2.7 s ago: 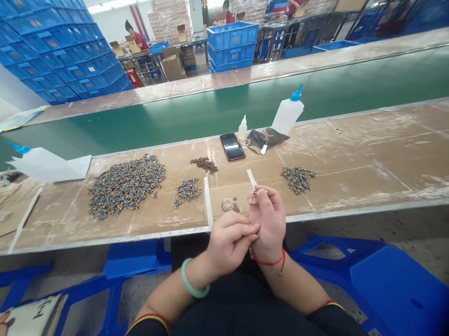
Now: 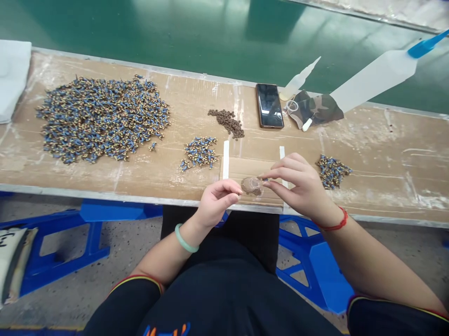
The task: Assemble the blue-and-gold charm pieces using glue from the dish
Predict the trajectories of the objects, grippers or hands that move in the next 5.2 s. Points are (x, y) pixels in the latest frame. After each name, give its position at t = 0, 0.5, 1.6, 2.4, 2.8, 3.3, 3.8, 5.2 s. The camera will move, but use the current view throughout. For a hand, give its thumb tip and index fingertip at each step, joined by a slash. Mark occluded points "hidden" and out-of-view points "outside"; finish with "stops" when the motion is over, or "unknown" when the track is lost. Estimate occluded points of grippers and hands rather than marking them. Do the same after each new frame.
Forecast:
blue-and-gold charm: (262, 180) (285, 182) (305, 253) (306, 257) (302, 254) (301, 242) (304, 235) (294, 228)
small brown piece: (241, 194) (240, 195) (268, 229) (274, 235) (270, 233) (270, 225) hidden hidden
left hand: (242, 198)/(239, 197) (240, 198)/(238, 195) (269, 243)/(266, 231) (274, 247)/(276, 234) (276, 241)/(276, 231) (260, 230)/(288, 227) (266, 235)/(298, 219) (282, 224)/(263, 215)
right hand: (261, 181)/(259, 183) (273, 184)/(271, 183) (288, 246)/(304, 246) (282, 249)/(297, 251) (279, 242)/(291, 252) (280, 236)/(274, 243) (282, 234)/(274, 242) (264, 223)/(262, 232)

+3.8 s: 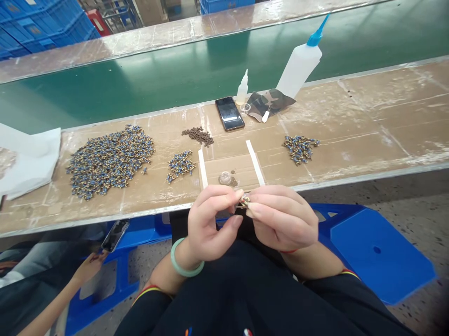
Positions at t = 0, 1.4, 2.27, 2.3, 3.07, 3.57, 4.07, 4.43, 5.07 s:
blue-and-gold charm: (245, 202) (240, 199) (291, 160) (293, 158) (285, 161) stops
blue-and-gold charm: (170, 178) (170, 178) (170, 178) (170, 178) (161, 179) (226, 202) (221, 198) (227, 201) (249, 193)
left hand: (240, 216)/(248, 193) (242, 201)/(230, 200) (187, 187)/(187, 189) (179, 186)/(180, 187) (160, 182)/(157, 187) (226, 208)/(222, 213) (222, 196)/(222, 207) (230, 198)/(228, 208) (218, 167)/(218, 170)
right hand: (249, 211)/(240, 218) (239, 207)/(235, 214) (289, 166)/(290, 161) (292, 164)/(293, 160) (253, 190)/(246, 190) (226, 207)/(217, 204) (232, 205)/(217, 202) (231, 200)/(224, 203) (247, 195)/(244, 195)

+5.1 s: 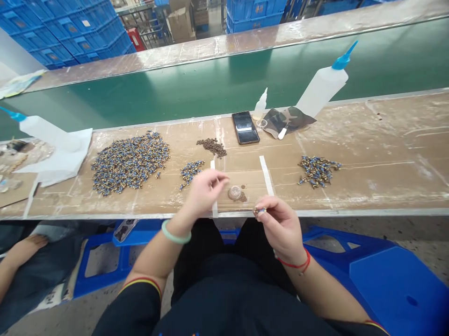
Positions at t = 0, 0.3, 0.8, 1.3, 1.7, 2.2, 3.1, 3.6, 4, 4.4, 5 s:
blue-and-gold charm: (259, 212) (260, 212) (262, 211) (270, 201) (290, 201) (279, 195) (268, 188) (250, 193) (249, 195) (249, 194) (221, 204)
small brown piece: hidden hidden hidden hidden hidden hidden (214, 201) (209, 212) (216, 212) (216, 212) (222, 214)
left hand: (229, 178)/(229, 181) (215, 157)/(216, 160) (216, 158)/(218, 161) (265, 230)/(262, 233) (288, 242)/(278, 238) (284, 242)/(277, 239) (211, 204)/(219, 208) (208, 213)/(207, 208) (214, 214)/(214, 211) (216, 214)/(216, 211) (220, 218)/(223, 216)
right hand: (256, 211)/(253, 211) (256, 212)/(256, 211) (258, 213)/(258, 211) (266, 201)/(271, 200) (288, 200)/(292, 197) (280, 191)/(281, 193) (265, 189)/(265, 186) (252, 195)/(252, 197) (252, 198)/(252, 201) (255, 196)/(254, 200) (232, 219)/(230, 213)

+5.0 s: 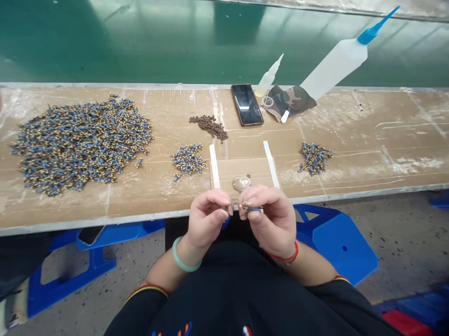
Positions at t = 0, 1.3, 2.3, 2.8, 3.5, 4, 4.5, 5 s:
blue-and-gold charm: (250, 207) (251, 215) (258, 208) (269, 205) (269, 205) (300, 162) hidden hidden
blue-and-gold charm: (175, 178) (175, 178) (175, 178) (175, 178) (175, 178) (170, 176) (168, 176) (227, 205)
small brown piece: (230, 209) (241, 213) (250, 206) hidden hidden hidden hidden hidden
left hand: (230, 215)/(230, 211) (235, 219)/(240, 210) (251, 237)/(249, 208) (257, 246)/(255, 189) (263, 242)/(269, 189) (165, 180)/(164, 181) (168, 178)/(165, 183) (230, 207)/(218, 211)
right hand: (249, 217)/(247, 210) (249, 221)/(250, 217) (257, 218)/(259, 213) (264, 213)/(266, 215) (266, 205)/(270, 206) (291, 166)/(292, 158) (264, 200)/(261, 203) (229, 204)/(218, 202)

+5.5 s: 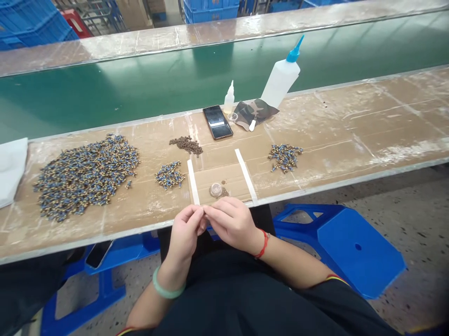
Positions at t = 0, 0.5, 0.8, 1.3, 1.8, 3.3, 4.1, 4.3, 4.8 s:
blue-and-gold charm: (205, 213) (218, 212) (234, 198) (238, 195) (238, 188) (243, 159) (241, 169) (235, 176) (224, 185)
small brown piece: hidden hidden hidden hidden (203, 164) hidden (214, 200) (199, 207) (198, 213)
left hand: (206, 207)/(204, 219) (216, 207)/(215, 219) (200, 169)/(203, 173) (195, 158)/(197, 164) (205, 164)/(202, 169) (250, 201)/(249, 202) (212, 198)/(214, 205) (195, 205)/(201, 213) (193, 210)/(199, 216)
right hand: (208, 216)/(199, 213) (216, 213)/(212, 210) (233, 201)/(228, 199) (236, 197)/(232, 195) (236, 187)/(230, 185) (248, 153)/(243, 154) (244, 169)/(237, 165) (234, 177)/(230, 175) (229, 186)/(229, 187)

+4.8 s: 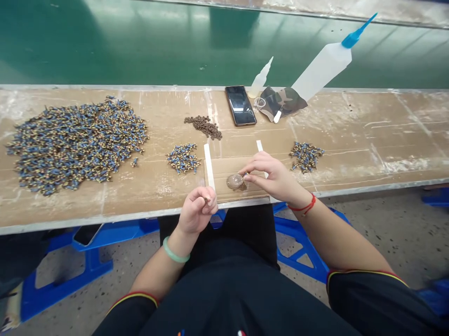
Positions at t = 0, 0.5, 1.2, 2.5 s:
blue-and-gold charm: (242, 176) (245, 179) (259, 178) (260, 221)
small brown piece: (208, 202) (212, 202) (221, 200) (250, 217)
left hand: (205, 198)/(207, 205) (212, 201)/(211, 206) (221, 198)/(220, 201) (253, 221)/(250, 222)
right hand: (241, 177)/(239, 178) (244, 178)/(242, 180) (253, 180)/(251, 179) (254, 226)/(260, 218)

